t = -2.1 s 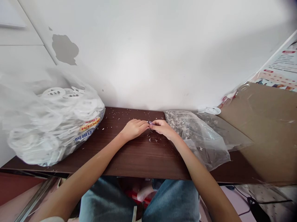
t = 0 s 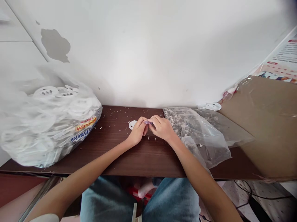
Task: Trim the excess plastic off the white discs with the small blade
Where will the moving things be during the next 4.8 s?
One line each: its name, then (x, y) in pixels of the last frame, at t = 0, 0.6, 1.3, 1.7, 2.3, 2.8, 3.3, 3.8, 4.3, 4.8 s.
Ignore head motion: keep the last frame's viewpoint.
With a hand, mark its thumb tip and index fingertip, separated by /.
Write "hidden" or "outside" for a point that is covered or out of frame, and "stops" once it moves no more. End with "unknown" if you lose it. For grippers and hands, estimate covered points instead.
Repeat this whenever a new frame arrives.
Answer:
small blade tool with blue-purple handle: (149, 123) (153, 127) (153, 124) (154, 125) (155, 125) (156, 126) (153, 130) (154, 131) stops

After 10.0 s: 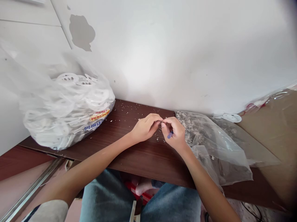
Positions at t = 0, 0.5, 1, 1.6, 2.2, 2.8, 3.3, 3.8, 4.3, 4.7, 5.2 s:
small blade tool with blue-purple handle: (169, 135) (170, 135) (171, 133) (173, 128) (174, 127) (171, 133) (173, 131) (173, 128) (171, 129) (172, 128) (174, 123)
left hand: (159, 124)/(162, 120) (159, 124)/(164, 120) (158, 123)/(161, 121) (158, 125)/(158, 124) (158, 124)/(158, 127) (158, 122)/(158, 127) (159, 124)/(158, 127) (159, 120)/(156, 129) (160, 120)/(158, 127) (160, 120)/(158, 128) (153, 123)/(163, 121)

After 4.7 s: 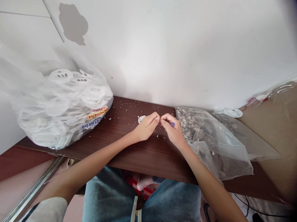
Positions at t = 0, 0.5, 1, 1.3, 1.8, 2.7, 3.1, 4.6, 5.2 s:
small blade tool with blue-purple handle: (172, 125) (174, 119) (173, 119) (172, 122) (169, 131) (170, 131) (172, 129) (173, 125) (175, 122)
left hand: (160, 117)/(157, 125) (152, 120)/(162, 118) (156, 123)/(157, 122) (156, 122)/(157, 122) (160, 123)/(160, 123) (162, 121)/(161, 125) (160, 124)/(160, 124) (159, 121)/(161, 118) (159, 122)/(162, 116)

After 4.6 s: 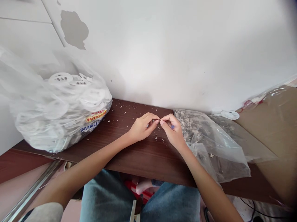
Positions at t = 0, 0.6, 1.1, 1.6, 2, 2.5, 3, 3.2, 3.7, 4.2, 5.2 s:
small blade tool with blue-purple handle: (172, 127) (173, 125) (173, 124) (167, 131) (164, 134) (164, 135) (171, 127) (172, 123) (168, 129) (168, 124) (159, 129)
left hand: (157, 123)/(160, 121) (157, 125)/(160, 119) (157, 125)/(161, 122) (159, 121)/(158, 120) (161, 120)/(160, 123) (159, 123)/(159, 124) (156, 124)/(157, 124) (155, 124)/(158, 123) (155, 125)/(159, 124) (155, 122)/(155, 125) (165, 109)/(163, 110)
right hand: (162, 121)/(162, 123) (162, 121)/(162, 124) (160, 122)/(161, 125) (160, 124)/(161, 124) (162, 125)/(162, 126) (164, 125)/(163, 127) (160, 124)/(162, 127) (160, 125)/(161, 127) (161, 126)/(162, 129) (159, 124)/(160, 126) (152, 125)/(152, 128)

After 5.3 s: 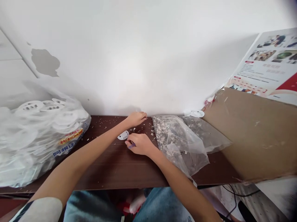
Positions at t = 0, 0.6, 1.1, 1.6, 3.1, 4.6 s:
small blade tool with blue-purple handle: (132, 146) (126, 148) stops
white plastic disc with holes: (123, 135) (123, 135) (128, 136) (126, 134) (136, 128) (137, 130)
left hand: (145, 119)/(146, 119) (128, 124)/(128, 124) (125, 131)/(127, 129) (126, 138)/(126, 131) (132, 128)/(134, 123) (134, 129)/(136, 130)
right hand: (128, 142)/(130, 143) (124, 151)/(127, 149) (128, 146)/(130, 141) (154, 135)/(154, 137) (138, 128)/(136, 125) (135, 129)/(137, 129)

